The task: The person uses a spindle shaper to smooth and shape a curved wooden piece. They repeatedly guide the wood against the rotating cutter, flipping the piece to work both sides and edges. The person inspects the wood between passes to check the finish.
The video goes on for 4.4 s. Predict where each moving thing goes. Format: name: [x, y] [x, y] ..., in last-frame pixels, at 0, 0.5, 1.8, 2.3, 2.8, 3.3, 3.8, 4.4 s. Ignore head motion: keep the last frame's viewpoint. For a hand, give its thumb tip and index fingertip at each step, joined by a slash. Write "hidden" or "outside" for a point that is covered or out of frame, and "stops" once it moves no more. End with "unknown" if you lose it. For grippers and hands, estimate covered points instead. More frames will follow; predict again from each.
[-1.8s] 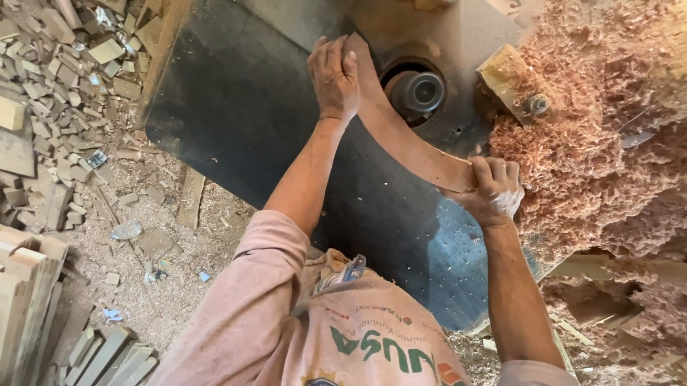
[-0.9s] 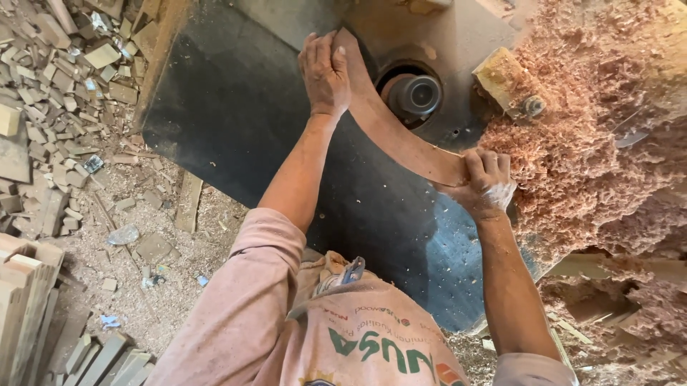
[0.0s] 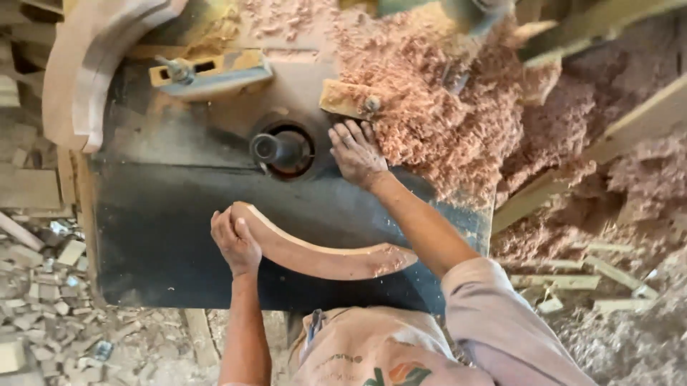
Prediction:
curved wooden piece: [317, 262] [323, 262] [405, 339] [571, 250] [469, 275] [373, 299] stops
left hand: [238, 219]/[230, 208] [242, 221]/[236, 213] [320, 309]/[304, 300] [437, 317]/[423, 285] outside outside outside [328, 324]/[289, 304]
right hand: [330, 152]/[330, 132] [425, 162]/[433, 147] [499, 277]/[517, 259] [577, 309]/[563, 293] unknown

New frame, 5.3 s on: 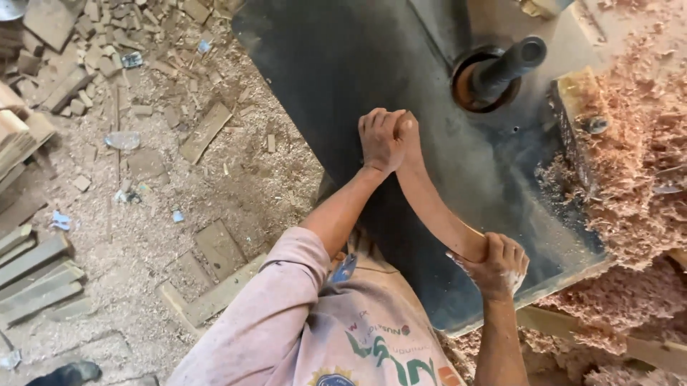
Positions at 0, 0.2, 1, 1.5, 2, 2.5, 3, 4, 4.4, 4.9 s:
curved wooden piece: [434, 212] [445, 201] [474, 165] [479, 160] [478, 157] [477, 154] [477, 149] [476, 147] [476, 139] [476, 153]
left hand: [411, 123]/[403, 114] [421, 108]/[419, 103] [464, 62]/[458, 58] [469, 56]/[464, 51] [468, 52]/[464, 48] [468, 49]/[465, 43] [468, 43]/[465, 38] [468, 42]/[463, 36] [467, 35]/[464, 29] [468, 51]/[463, 45]
right hand: [452, 255]/[488, 235] [469, 245]/[501, 223] [492, 202]/[533, 195] [499, 194]/[536, 190] [496, 192]/[535, 188] [496, 190]/[536, 186] [496, 185]/[536, 179] [503, 181]/[539, 175] [501, 177]/[539, 168] [502, 190]/[539, 184]

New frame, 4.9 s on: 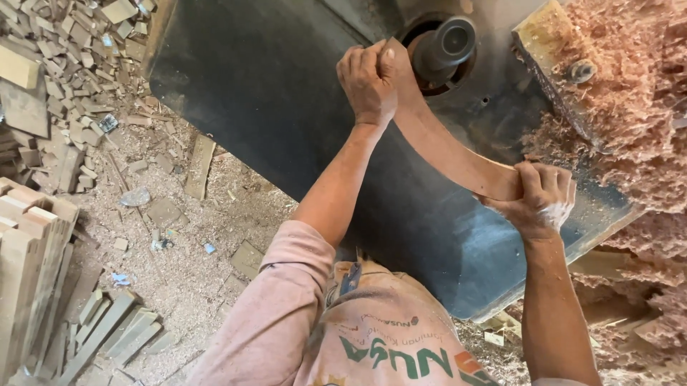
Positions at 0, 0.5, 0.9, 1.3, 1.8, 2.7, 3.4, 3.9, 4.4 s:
curved wooden piece: [441, 151] [442, 145] [441, 141] [437, 134] [433, 127] [434, 143] [440, 140] [435, 130] [434, 123]
left hand: [388, 55]/[384, 43] [389, 45]/[383, 35] [387, 40]/[383, 29] [384, 32]/[380, 23] [379, 23]/[375, 14] [372, 35]/[371, 27] [383, 37]/[381, 30] [379, 27]/[376, 18] [375, 18]/[372, 10]
right hand: [479, 188]/[519, 172] [479, 182]/[519, 165] [479, 175]/[518, 160] [475, 176]/[517, 155] [472, 168]/[515, 146] [465, 177]/[507, 158] [475, 181]/[516, 159] [470, 173]/[511, 149] [469, 164]/[511, 143]

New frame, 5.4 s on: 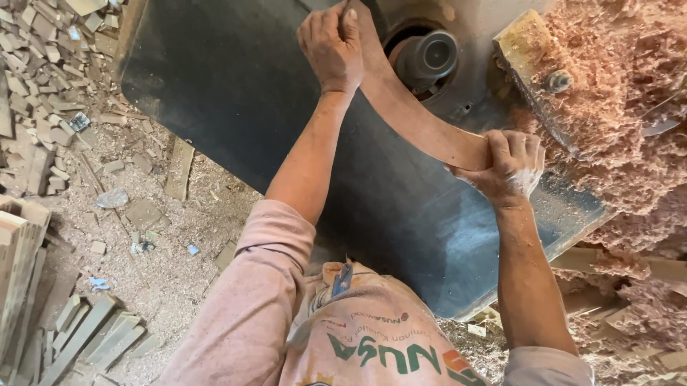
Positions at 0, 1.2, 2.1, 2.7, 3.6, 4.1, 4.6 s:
curved wooden piece: [411, 121] [401, 114] [409, 118] [403, 110] [396, 103] [392, 99] [377, 109]
left hand: [349, 13]/[346, 11] [338, 9]/[337, 2] [351, 12]/[347, 4] [345, 6]/outside outside outside outside
right hand: [448, 158]/[488, 141] [446, 151]/[482, 134] [449, 165]/[491, 139] [445, 150]/[487, 130] [438, 150]/[481, 126] [436, 142]/[479, 124] [412, 168]/[456, 141]

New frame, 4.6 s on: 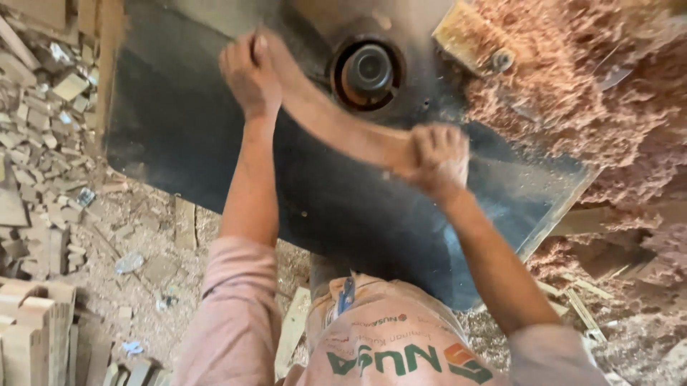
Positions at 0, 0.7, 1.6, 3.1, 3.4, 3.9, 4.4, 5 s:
curved wooden piece: [335, 128] [384, 259] [526, 369] [391, 267] [423, 269] [505, 290] [484, 270] [493, 278]
left hand: [257, 45]/[258, 37] [296, 190]/[286, 183] [335, 291]/[326, 268] [320, 298]/[325, 298] [315, 284]/[297, 252] [384, 315]/[408, 288] [376, 304]/[409, 275] [383, 305]/[414, 282]
right hand: [384, 174]/[418, 138] [549, 167]/[546, 169] [480, 342]/[511, 334] [448, 322]/[464, 293] [449, 317]/[478, 316] [523, 311]/[559, 325] [398, 296]/[401, 295] [394, 317]/[398, 315]

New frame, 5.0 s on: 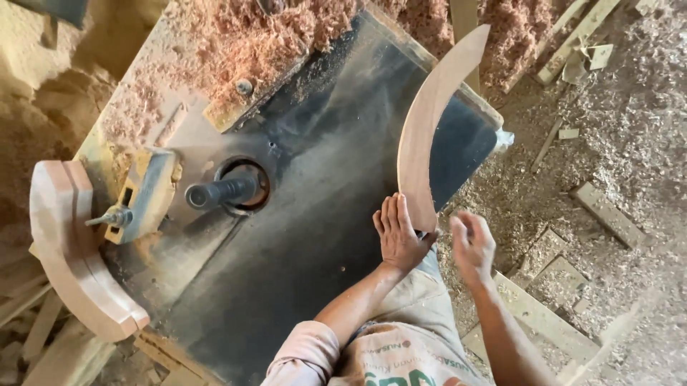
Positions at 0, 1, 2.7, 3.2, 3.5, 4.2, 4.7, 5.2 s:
curved wooden piece: [423, 116] [422, 111] [422, 111] [420, 120] [425, 126] [418, 133] [405, 158] [352, 223]
left hand: [433, 228]/[401, 195] [428, 232]/[407, 192] [430, 227]/[408, 193] [431, 231]/[405, 199] [437, 233]/[408, 203] [424, 236]/[392, 207] [368, 255]/[346, 226] [272, 274]/[291, 271]
right hand: [453, 220]/[457, 214] [441, 132]/[439, 143] [459, 319]/[467, 305] [480, 247]/[486, 245] [447, 224]/[451, 213] [431, 236]/[433, 227] [453, 160]/[461, 120] [390, 172]/[370, 147]

